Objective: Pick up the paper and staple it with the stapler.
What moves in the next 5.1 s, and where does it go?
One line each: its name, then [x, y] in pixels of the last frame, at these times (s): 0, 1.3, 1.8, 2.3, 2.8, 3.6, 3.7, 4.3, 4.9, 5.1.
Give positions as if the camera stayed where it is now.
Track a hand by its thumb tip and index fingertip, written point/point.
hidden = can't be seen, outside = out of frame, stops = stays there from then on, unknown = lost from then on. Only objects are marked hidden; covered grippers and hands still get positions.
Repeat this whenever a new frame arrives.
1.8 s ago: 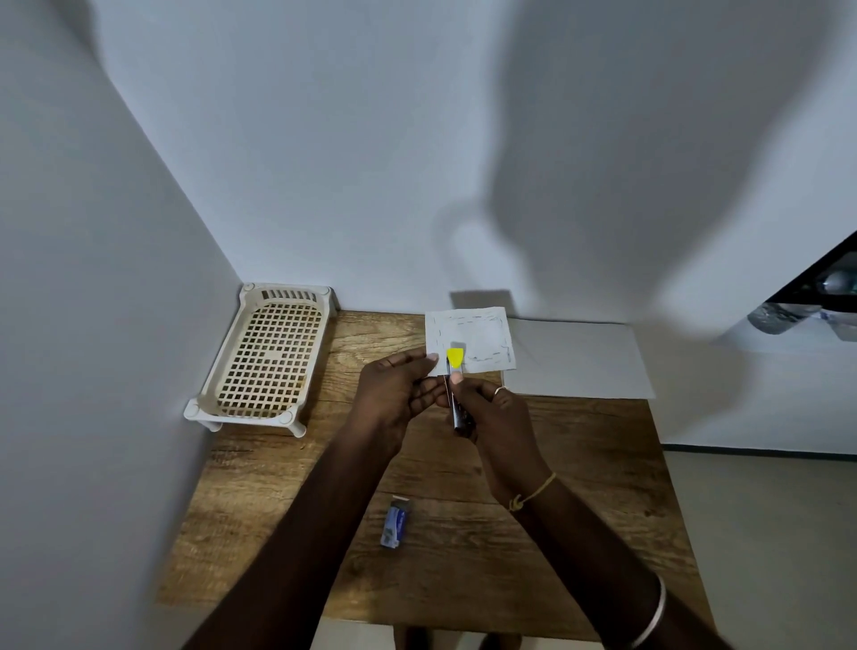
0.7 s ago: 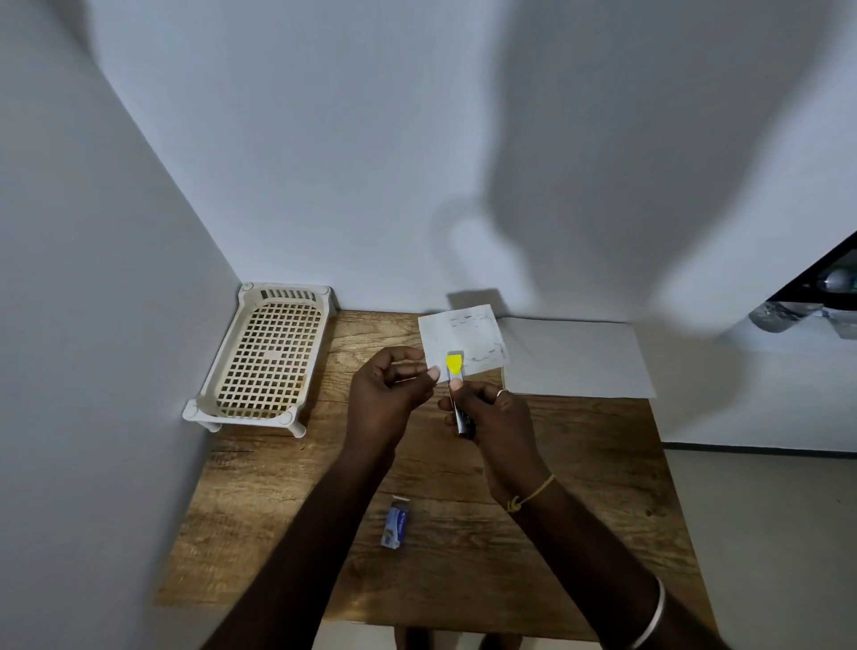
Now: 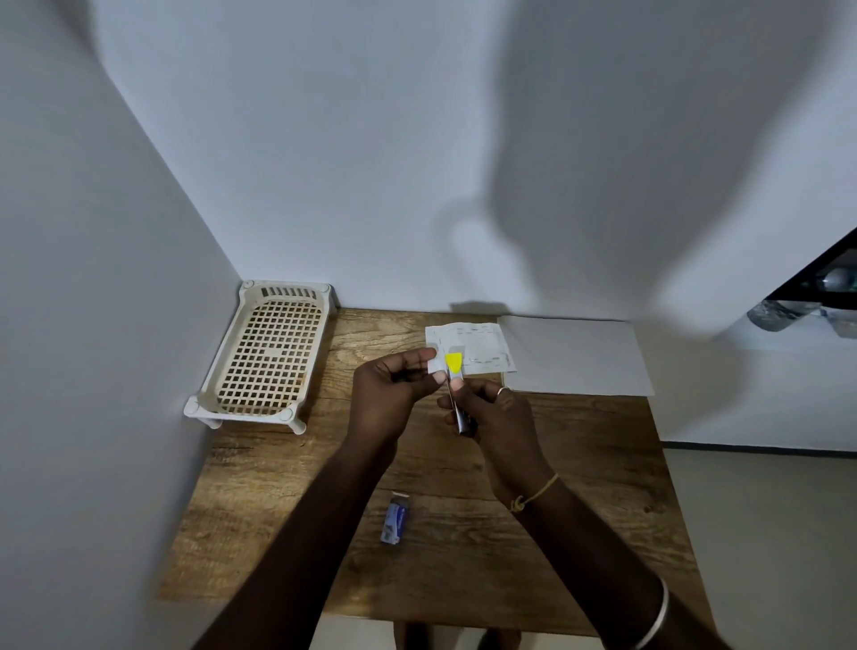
small white folded paper: [471, 347] [479, 344] [482, 345] [486, 362] [473, 366] [472, 361] [467, 361] [468, 353] [461, 356] [456, 350]
yellow and silver stapler: [458, 391] [465, 393] [468, 394] [473, 409] [462, 413] [460, 413] [463, 412] [471, 403] [467, 401] [464, 398]
left hand: [441, 379]/[432, 356] [454, 356]/[427, 343] [459, 359]/[421, 339] [465, 379]/[432, 355] [454, 400]/[433, 376] [443, 382]/[446, 383] [445, 384]/[447, 385] [449, 379]/[450, 379] [439, 382]/[442, 388] [434, 377]/[437, 377]
right hand: [453, 379]/[445, 382] [453, 386]/[449, 386] [453, 392]/[452, 386] [464, 412]/[460, 402] [454, 419]/[456, 408] [443, 416]/[461, 412] [453, 415]/[462, 412] [461, 408]/[466, 401] [455, 392]/[465, 400] [448, 391]/[460, 394]

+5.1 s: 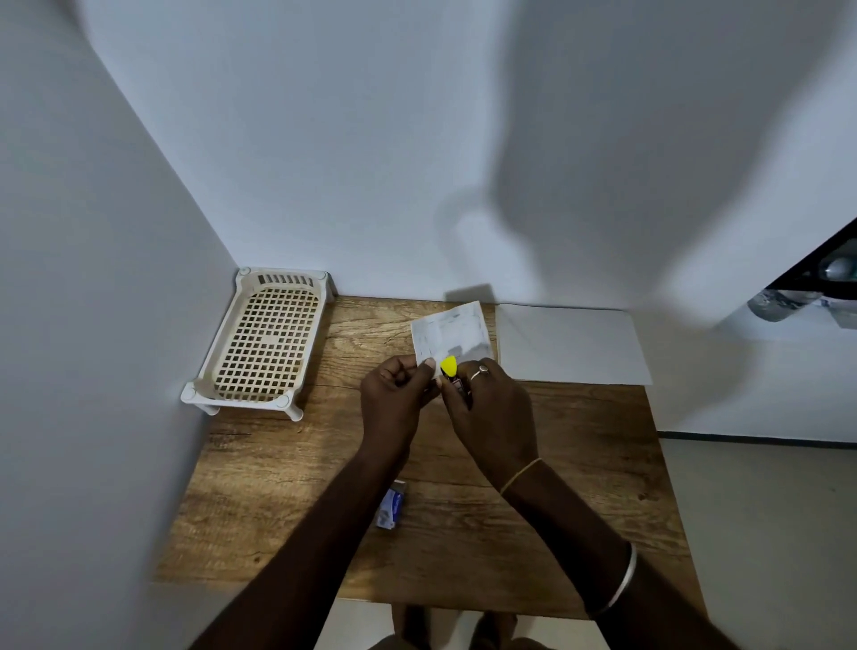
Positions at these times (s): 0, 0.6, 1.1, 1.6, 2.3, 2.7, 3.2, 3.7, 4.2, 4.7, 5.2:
small white folded paper: [451, 336] [464, 337] [454, 336] [458, 337] [463, 353] [468, 357] [470, 354] [470, 351] [460, 358] [461, 366] [461, 366]
yellow and silver stapler: [458, 383] [469, 396] [469, 402] [474, 397] [489, 434] [491, 445] stops
left hand: [429, 364]/[432, 363] [439, 361]/[442, 363] [433, 359]/[434, 357] [437, 358]/[437, 355] [443, 373]/[443, 369] [447, 376]/[447, 373] [447, 369]/[448, 366] [447, 364]/[441, 356] [439, 363]/[434, 366] [442, 371]/[432, 371] [443, 369]/[427, 360]
right hand: [443, 377]/[455, 380] [453, 384]/[466, 390] [460, 381]/[464, 393] [467, 374]/[466, 387] [485, 454]/[483, 427] [488, 461]/[486, 435] [512, 359]/[500, 370] [503, 365]/[501, 366] [485, 370]/[487, 375] [484, 375]/[490, 380] [492, 366]/[498, 378]

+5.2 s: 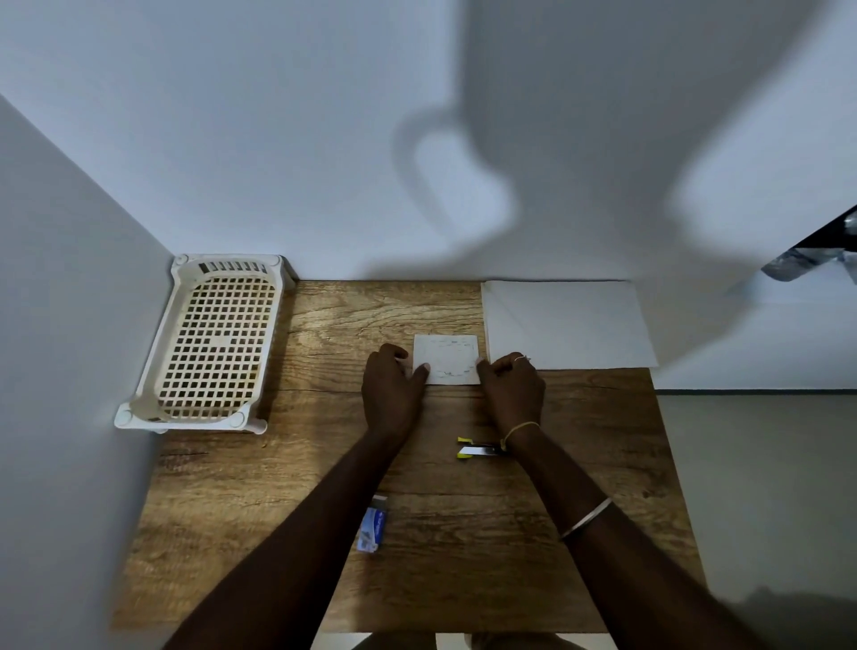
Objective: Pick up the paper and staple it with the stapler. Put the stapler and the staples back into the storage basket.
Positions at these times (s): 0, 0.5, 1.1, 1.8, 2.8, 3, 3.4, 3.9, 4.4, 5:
small white folded paper: [446, 359] [447, 357] [447, 350] [449, 303] stops
left hand: [425, 366]/[406, 356] [450, 427]/[439, 369] [445, 409]/[437, 363] [446, 353]/[438, 313] [419, 356]/[420, 313] [396, 408]/[396, 366] [359, 542]/[355, 489] [372, 570]/[363, 504] [374, 566]/[362, 512] [375, 569]/[358, 509]
right hand: [480, 359]/[488, 372] [454, 411]/[462, 366] [456, 394]/[461, 359] [457, 344]/[462, 310] [495, 350]/[473, 314] [480, 409]/[460, 379] [420, 505]/[416, 488] [386, 519]/[385, 508] [382, 523]/[382, 513] [381, 506]/[378, 499]

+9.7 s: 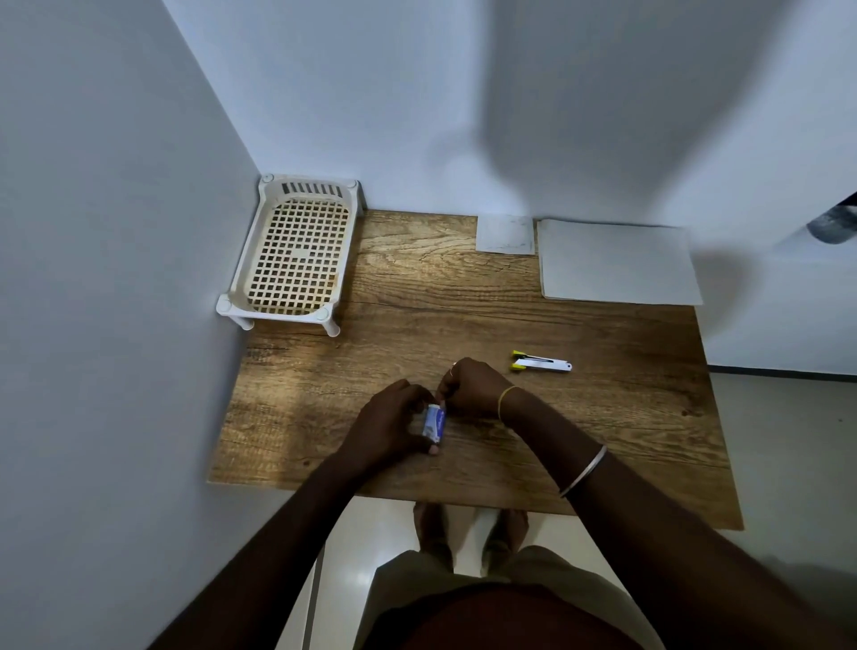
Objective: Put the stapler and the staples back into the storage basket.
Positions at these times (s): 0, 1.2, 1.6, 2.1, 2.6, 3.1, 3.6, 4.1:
small blue staple box: [434, 423] [475, 394] [545, 358] [545, 360] [444, 286] [315, 211] [306, 210] [298, 222]
left hand: [441, 450]/[434, 404] [473, 409]/[476, 380] [537, 365]/[538, 347] [528, 360]/[537, 348] [428, 291]/[439, 274] [295, 225]/[308, 211] [287, 219]/[303, 205] [282, 236]/[292, 211]
right hand: [452, 403]/[440, 405] [481, 384]/[486, 378] [541, 369]/[542, 349] [550, 369]/[542, 352] [446, 302]/[445, 285] [323, 225]/[323, 210] [311, 220]/[314, 207] [301, 232]/[307, 221]

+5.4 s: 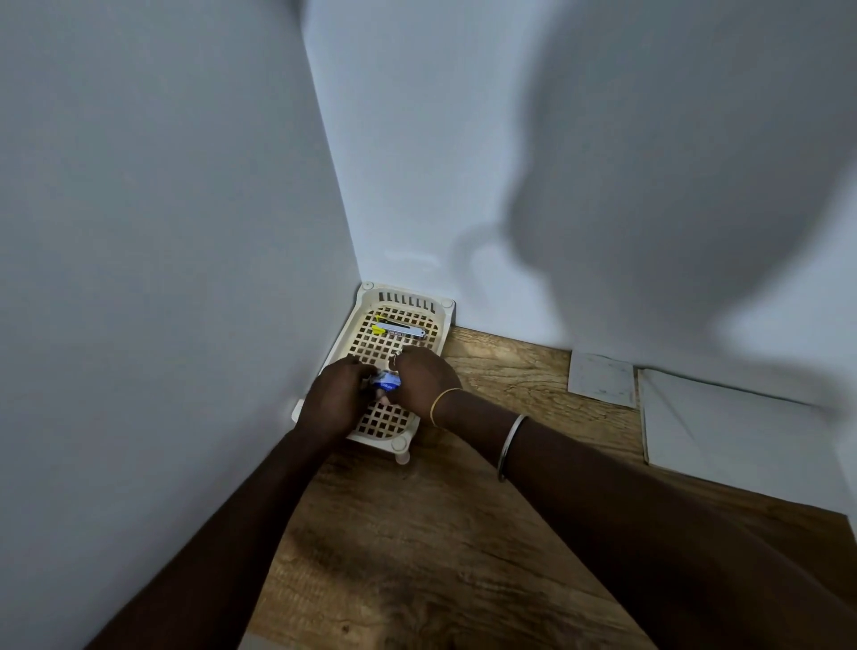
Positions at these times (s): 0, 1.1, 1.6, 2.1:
left hand: [372, 386]/[376, 366] [392, 396]/[379, 375] [378, 384]/[381, 369] [377, 376]/[374, 364]
right hand: [381, 393]/[397, 378] [464, 415]/[462, 400] [402, 381]/[406, 381] [398, 368]/[400, 368]

